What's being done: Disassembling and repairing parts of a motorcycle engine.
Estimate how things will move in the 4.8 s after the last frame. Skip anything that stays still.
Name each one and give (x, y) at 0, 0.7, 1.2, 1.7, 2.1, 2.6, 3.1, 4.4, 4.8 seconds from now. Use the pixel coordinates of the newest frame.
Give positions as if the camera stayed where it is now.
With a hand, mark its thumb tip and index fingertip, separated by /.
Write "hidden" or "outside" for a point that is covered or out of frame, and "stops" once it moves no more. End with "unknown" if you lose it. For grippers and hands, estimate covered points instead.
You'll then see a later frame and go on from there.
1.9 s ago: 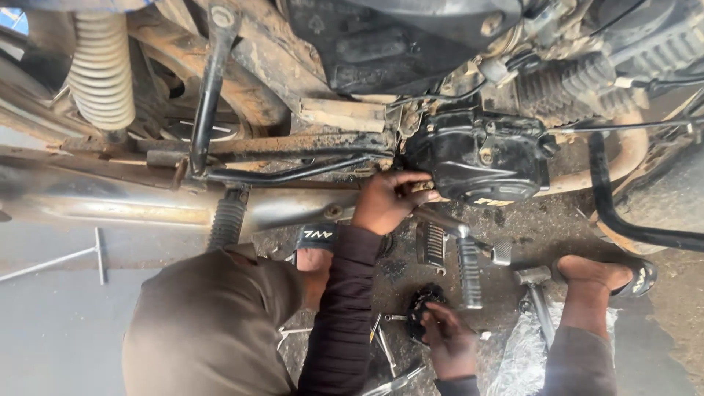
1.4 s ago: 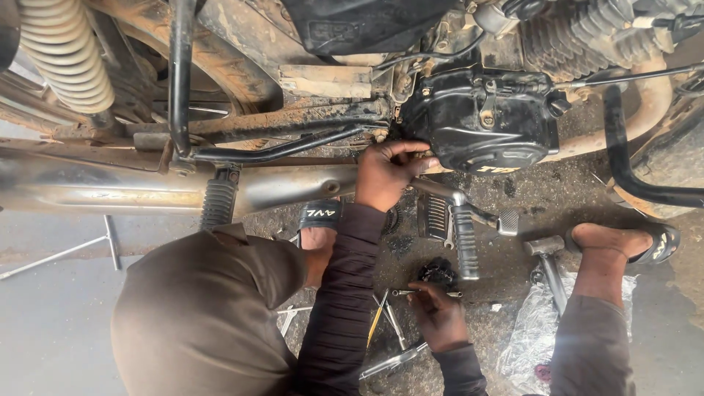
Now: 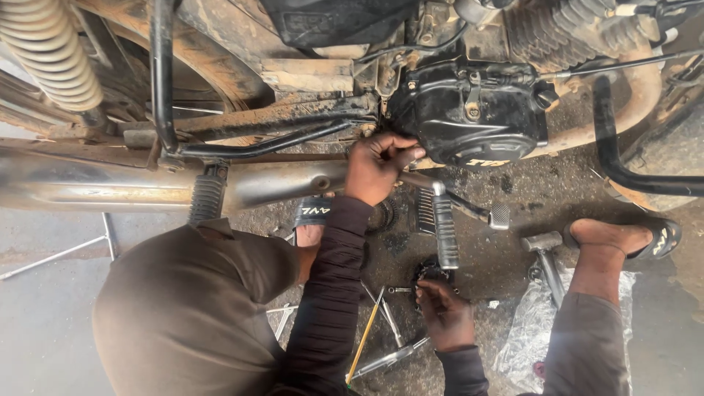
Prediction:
left hand: (416, 154)/(414, 145) (415, 160)/(419, 148) (415, 149)/(414, 135) (413, 149)/(415, 136) (415, 147)/(416, 137) (421, 154)/(419, 141) (417, 149)/(417, 136) (400, 159)/(411, 144) (402, 167)/(416, 143)
right hand: (420, 295)/(420, 284) (428, 295)/(429, 284) (421, 301)/(428, 288) (419, 301)/(425, 288) (414, 303)/(420, 289) (411, 302)/(418, 288) (415, 296)/(416, 285) (421, 174)/(426, 145) (431, 180)/(421, 158)

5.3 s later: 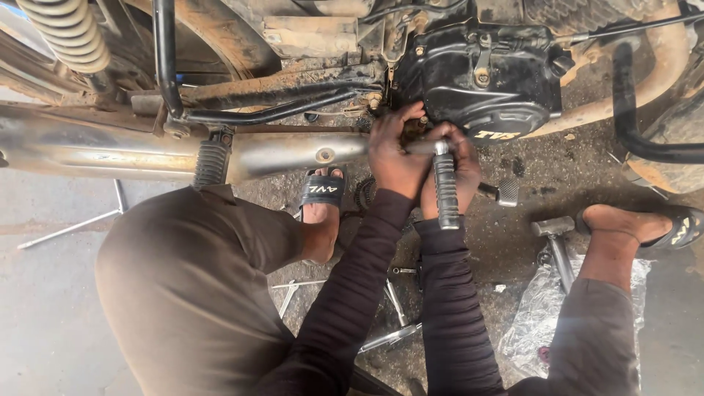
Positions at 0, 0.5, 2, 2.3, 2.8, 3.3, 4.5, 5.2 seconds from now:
kick-start lever with ribbed grip: (444, 176) (434, 174) (409, 161) (406, 159) (408, 169) (409, 164) (415, 165) (415, 159)
left hand: (443, 135)/(419, 105) (419, 127)/(409, 111) (415, 139)/(414, 117) (422, 123)/(412, 108) (418, 145)/(406, 121) (433, 126)/(414, 103) (429, 123)/(408, 107) (407, 142)/(408, 119)
right hand: (441, 143)/(444, 125) (437, 152)/(439, 140) (442, 182)/(435, 165) stops

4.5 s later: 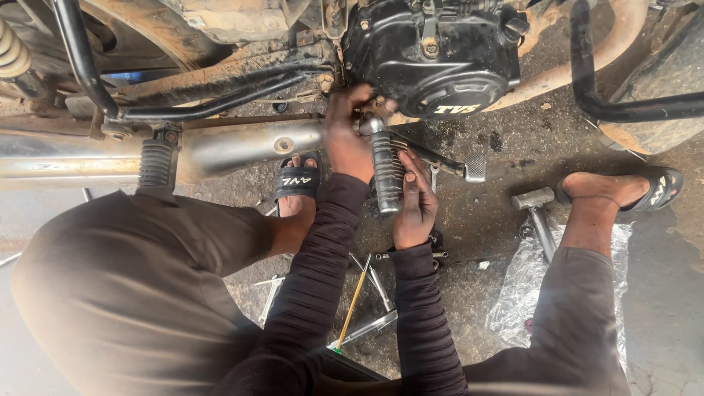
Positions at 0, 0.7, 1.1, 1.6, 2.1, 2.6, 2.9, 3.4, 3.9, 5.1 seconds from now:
left hand: (395, 109)/(371, 93) (373, 131)/(372, 106) (376, 126)/(372, 102) (379, 134)/(367, 104) (388, 116)/(374, 88) (383, 109)/(379, 90) (383, 107)/(379, 90) (386, 99)/(378, 93) (393, 110)/(369, 95) (393, 110)/(372, 100)

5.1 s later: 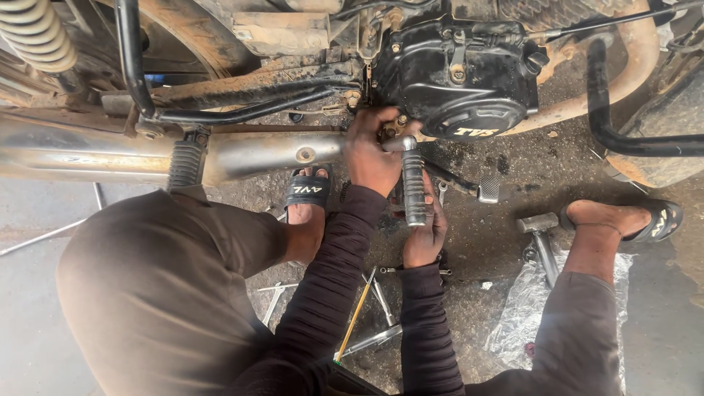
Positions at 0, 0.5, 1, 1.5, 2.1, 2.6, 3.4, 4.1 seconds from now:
silver open-ended spanner: (442, 197) (442, 197) (442, 197) (442, 197) (442, 202) (460, 228) (468, 252) (433, 132)
kick-start lever with ribbed grip: (412, 172) (411, 170) (405, 178) (414, 178) (405, 194) (403, 189) (402, 188) (419, 174)
left hand: (417, 128)/(396, 116) (411, 125)/(400, 117) (417, 129)/(402, 118) (415, 128)/(405, 116) (399, 127)/(398, 113) (403, 123)/(401, 110) (402, 129)/(401, 116) (419, 183)/(413, 111)
right hand: (430, 198)/(424, 174) (431, 196)/(425, 171) (427, 193)/(433, 170) (430, 230)/(433, 224) (436, 220)/(445, 222) (473, 213)/(476, 211) (483, 264)/(473, 263) (439, 141)/(433, 141)

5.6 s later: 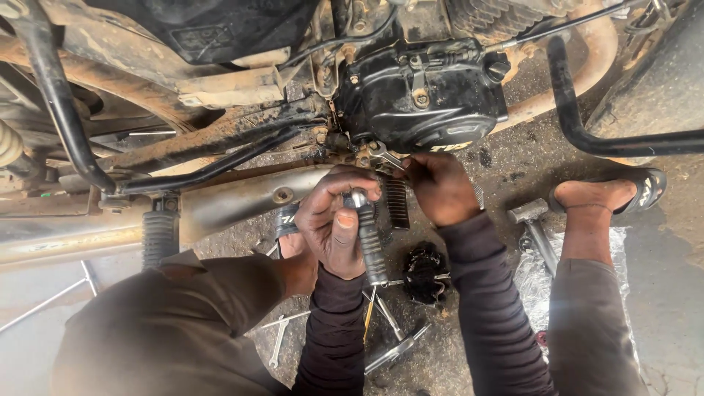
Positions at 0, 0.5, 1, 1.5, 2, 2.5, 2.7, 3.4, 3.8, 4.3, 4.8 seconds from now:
silver open-ended spanner: (396, 162) (386, 177) (393, 152) (391, 150) (389, 204) (413, 283) (413, 282) (394, 273) (393, 272) (389, 289) (389, 285)
kick-start lever with ribbed grip: (367, 230) (370, 228) (369, 225) (365, 224) (375, 230) (388, 217) (391, 217) (390, 212) (395, 191) (377, 200) (389, 206)
left hand: (347, 214)/(369, 184) (348, 209)/(371, 181) (349, 205)/(371, 179) (342, 201)/(365, 180) (323, 206)/(362, 176) (379, 151)/(367, 149) (376, 154)/(370, 141) (379, 154)/(369, 147) (384, 153)/(371, 137) (385, 153)/(365, 147) (382, 155)/(364, 141)
right hand: (409, 165)/(402, 168) (398, 184)/(387, 191) (401, 150)/(401, 154) (399, 150)/(396, 149) (397, 224)/(384, 205) (396, 279)/(402, 288) (398, 277)/(403, 284) (392, 283)/(394, 284) (392, 286)/(391, 284) (385, 296)/(389, 300) (383, 291)/(386, 290)

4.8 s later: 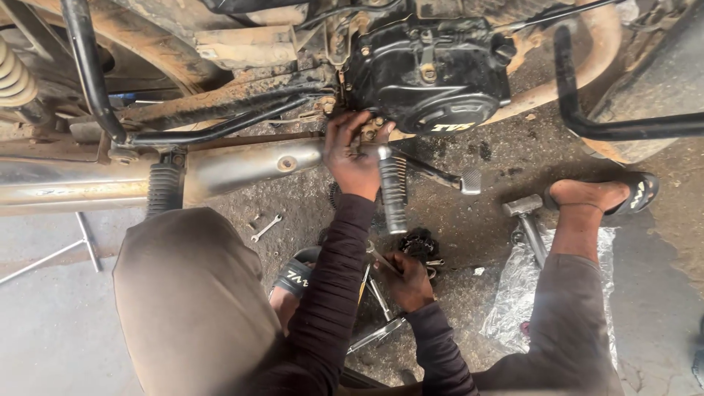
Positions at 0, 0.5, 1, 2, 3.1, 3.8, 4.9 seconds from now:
silver open-ended spanner: (384, 262) (380, 267) (383, 269) (375, 281) (377, 278) stops
kick-start lever with ribbed grip: (391, 180) (399, 188) (401, 197) (409, 182) (408, 181) (408, 188) (404, 187)
right hand: (378, 267)/(381, 267) (371, 268)/(374, 269) (374, 270)/(374, 270) (377, 275)/(374, 283) (368, 278)/(370, 280) (374, 279)/(374, 281) (376, 272)/(377, 273)

